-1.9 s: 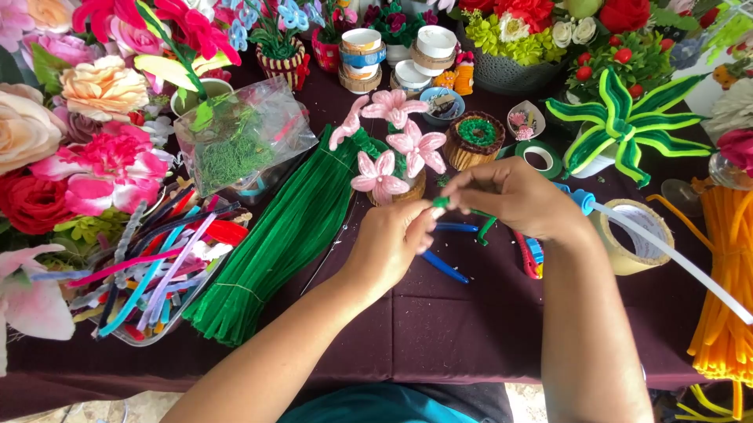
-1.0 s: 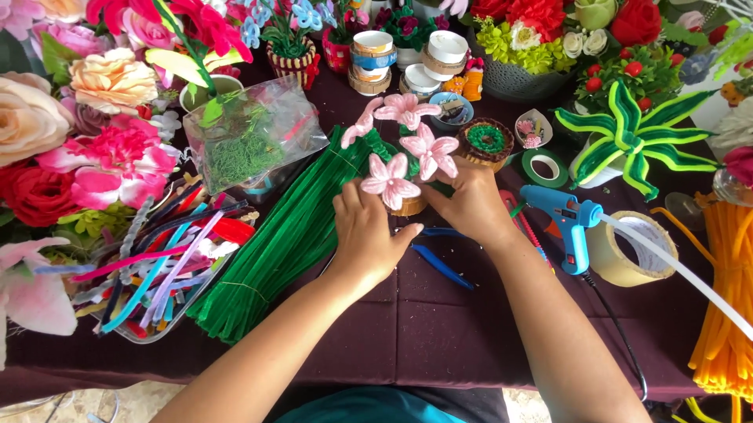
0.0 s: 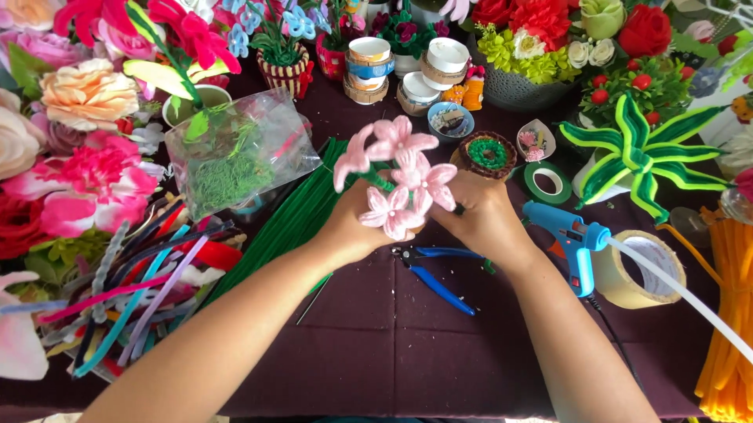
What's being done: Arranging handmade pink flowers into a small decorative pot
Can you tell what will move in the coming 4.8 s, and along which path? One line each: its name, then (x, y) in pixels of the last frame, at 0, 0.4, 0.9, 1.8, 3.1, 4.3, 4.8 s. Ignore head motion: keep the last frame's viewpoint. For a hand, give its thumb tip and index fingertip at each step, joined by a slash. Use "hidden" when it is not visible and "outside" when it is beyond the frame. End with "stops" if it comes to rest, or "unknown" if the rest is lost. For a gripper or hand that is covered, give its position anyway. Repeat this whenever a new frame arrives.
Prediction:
small green pipe-cleaner leaf: (456, 209) hidden hidden hidden (430, 208) hidden hidden
left hand: (418, 235)/(414, 184) (416, 235)/(410, 184) (414, 235)/(406, 182) (411, 228)/(397, 184) (413, 233)/(400, 183) (433, 228)/(412, 181) (427, 226)/(412, 183)
right hand: (418, 200)/(433, 203) (411, 199)/(417, 195) (416, 205)/(420, 197) (419, 204)/(417, 199) (414, 209)/(412, 198) stops

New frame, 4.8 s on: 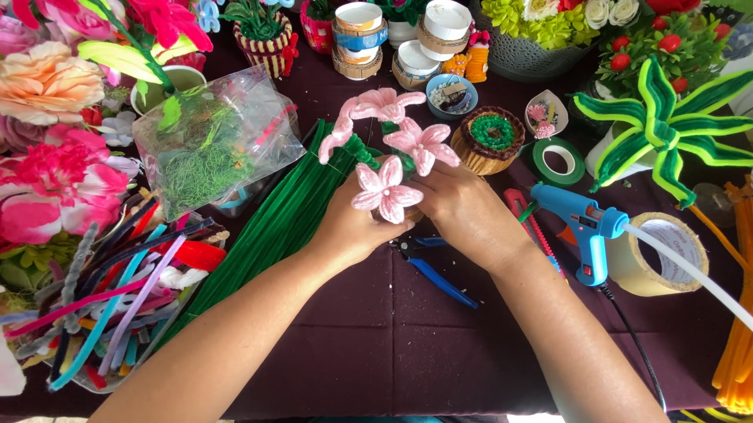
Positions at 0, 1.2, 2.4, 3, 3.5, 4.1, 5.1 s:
small woven pot with pink pipe-cleaner flowers: (391, 162) (390, 162) (392, 164) (392, 166) (394, 167) (399, 176) (406, 178)
left hand: (425, 215)/(408, 167) (415, 219)/(398, 175) (417, 222)/(391, 175) (413, 221)/(387, 170) (419, 223)/(391, 164) (411, 241)/(382, 170) (378, 191)/(374, 192)
right hand: (412, 188)/(407, 190) (416, 188)/(411, 186) (416, 201)/(420, 190) (414, 194)/(416, 198) (435, 203)/(433, 198) (406, 226)/(439, 179) (425, 223)/(434, 196)

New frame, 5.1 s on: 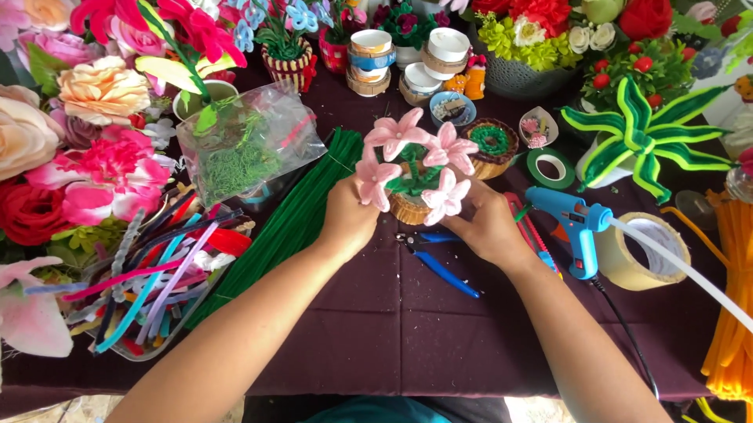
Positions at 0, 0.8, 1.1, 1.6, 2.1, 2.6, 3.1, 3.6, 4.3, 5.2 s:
small woven pot with pink pipe-cleaner flowers: (412, 179) (413, 178) (417, 176) (406, 171) (362, 137) (404, 172) (412, 181) stops
tuft of green artificial moss: hidden hidden hidden hidden hidden (438, 110) hidden hidden hidden (414, 248)
left hand: (386, 192)/(383, 193) (380, 190)/(379, 198) (398, 199)/(387, 155) (437, 211)/(408, 171) (395, 192)/(346, 148) (424, 207)/(406, 167) (412, 215)/(389, 159) (411, 205)/(397, 184) (425, 214)/(395, 181) (382, 200)/(384, 189)
right hand: (429, 217)/(437, 194) (419, 222)/(436, 191) (437, 213)/(447, 176) (465, 123)/(455, 102) (403, 162)/(392, 151) (450, 122)/(445, 115) (429, 182)/(430, 172) (428, 179)/(427, 164) (440, 145)/(441, 137) (433, 264)/(420, 261)

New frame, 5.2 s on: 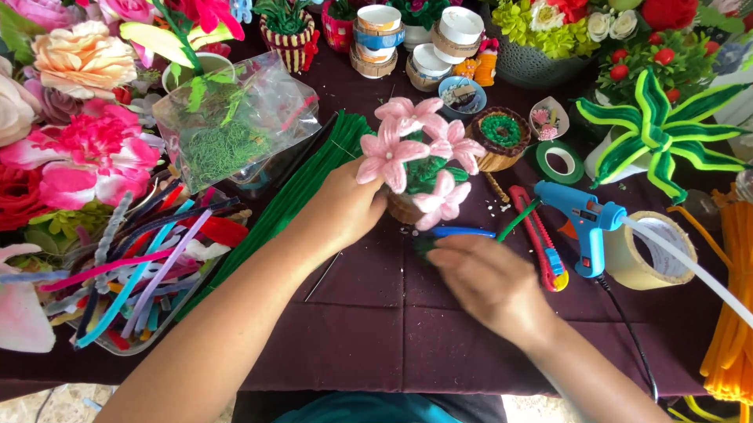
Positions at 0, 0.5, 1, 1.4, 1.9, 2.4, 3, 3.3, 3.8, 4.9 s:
left hand: (390, 191)/(391, 180) (383, 177)/(398, 180) (385, 179)/(395, 184) (384, 186)/(392, 188) (387, 187)/(392, 186) (394, 185)/(398, 182) (399, 181)/(402, 165) (395, 187)/(399, 167) (394, 189)/(399, 169) (383, 190)/(381, 147)
right hand: (443, 262)/(430, 258) (410, 215)/(405, 206) (418, 224)/(400, 205) (439, 223)/(425, 210) (447, 222)/(433, 204) (454, 229)/(438, 217) (459, 158)/(448, 147) (448, 168)/(446, 161) (439, 169)/(434, 168) (431, 180)/(418, 161)

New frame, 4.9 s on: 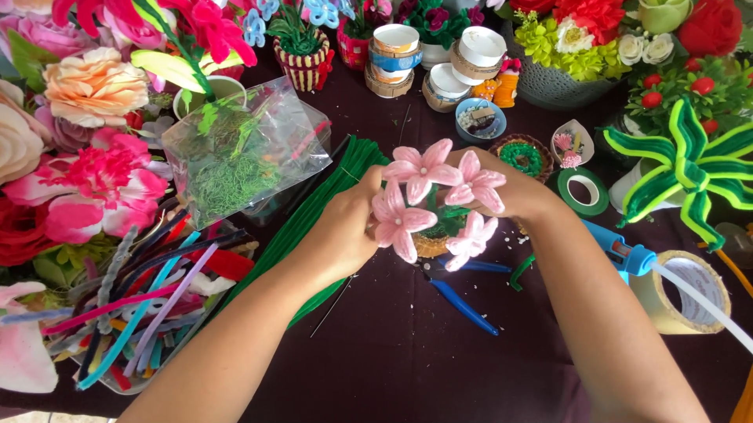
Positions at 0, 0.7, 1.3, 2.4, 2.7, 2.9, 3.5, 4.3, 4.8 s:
left hand: (397, 225)/(396, 180) (409, 237)/(405, 202) (410, 235)/(413, 199) (409, 247)/(396, 228) (411, 243)/(403, 208) (420, 248)/(402, 197) (427, 235)/(410, 200) (439, 245)/(417, 206) (447, 253)/(426, 208)
right hand: (447, 211)/(434, 190) (452, 207)/(438, 192) (449, 197)/(447, 192) (494, 217)/(492, 213) (495, 233)/(494, 222) (465, 229)/(463, 223) (462, 235)/(462, 223) (454, 236)/(453, 234) (455, 245)/(448, 243)

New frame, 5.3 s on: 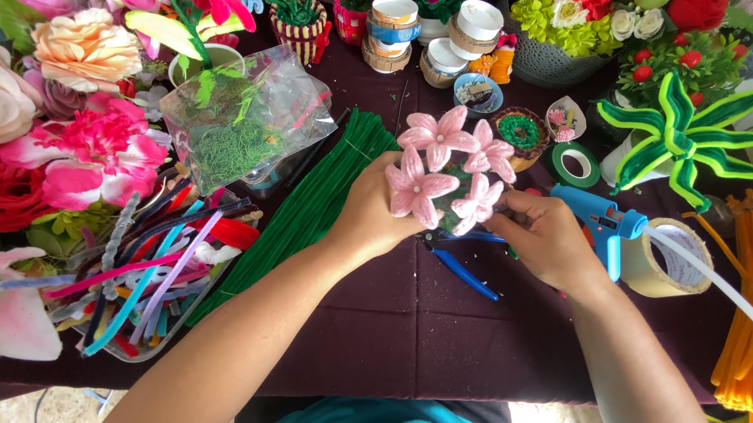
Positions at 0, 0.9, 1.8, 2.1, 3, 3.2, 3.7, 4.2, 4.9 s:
tuft of green artificial moss: (449, 219) (443, 235) (438, 236) hidden hidden hidden hidden hidden hidden
left hand: (443, 217)/(424, 172) (449, 218)/(425, 166) (443, 212)/(429, 184) (439, 214)/(422, 188) (425, 197)/(418, 201) (426, 194)/(416, 192) (428, 202)/(424, 204) (422, 199)/(416, 189) (432, 198)/(424, 189)
right hand: (480, 215)/(476, 216) (480, 222)/(470, 215) (495, 237)/(489, 231) (441, 252)/(466, 249) (466, 219)/(478, 236) (460, 217)/(477, 230) (450, 226)/(444, 214) (464, 230)/(467, 227) (473, 233)/(486, 242)

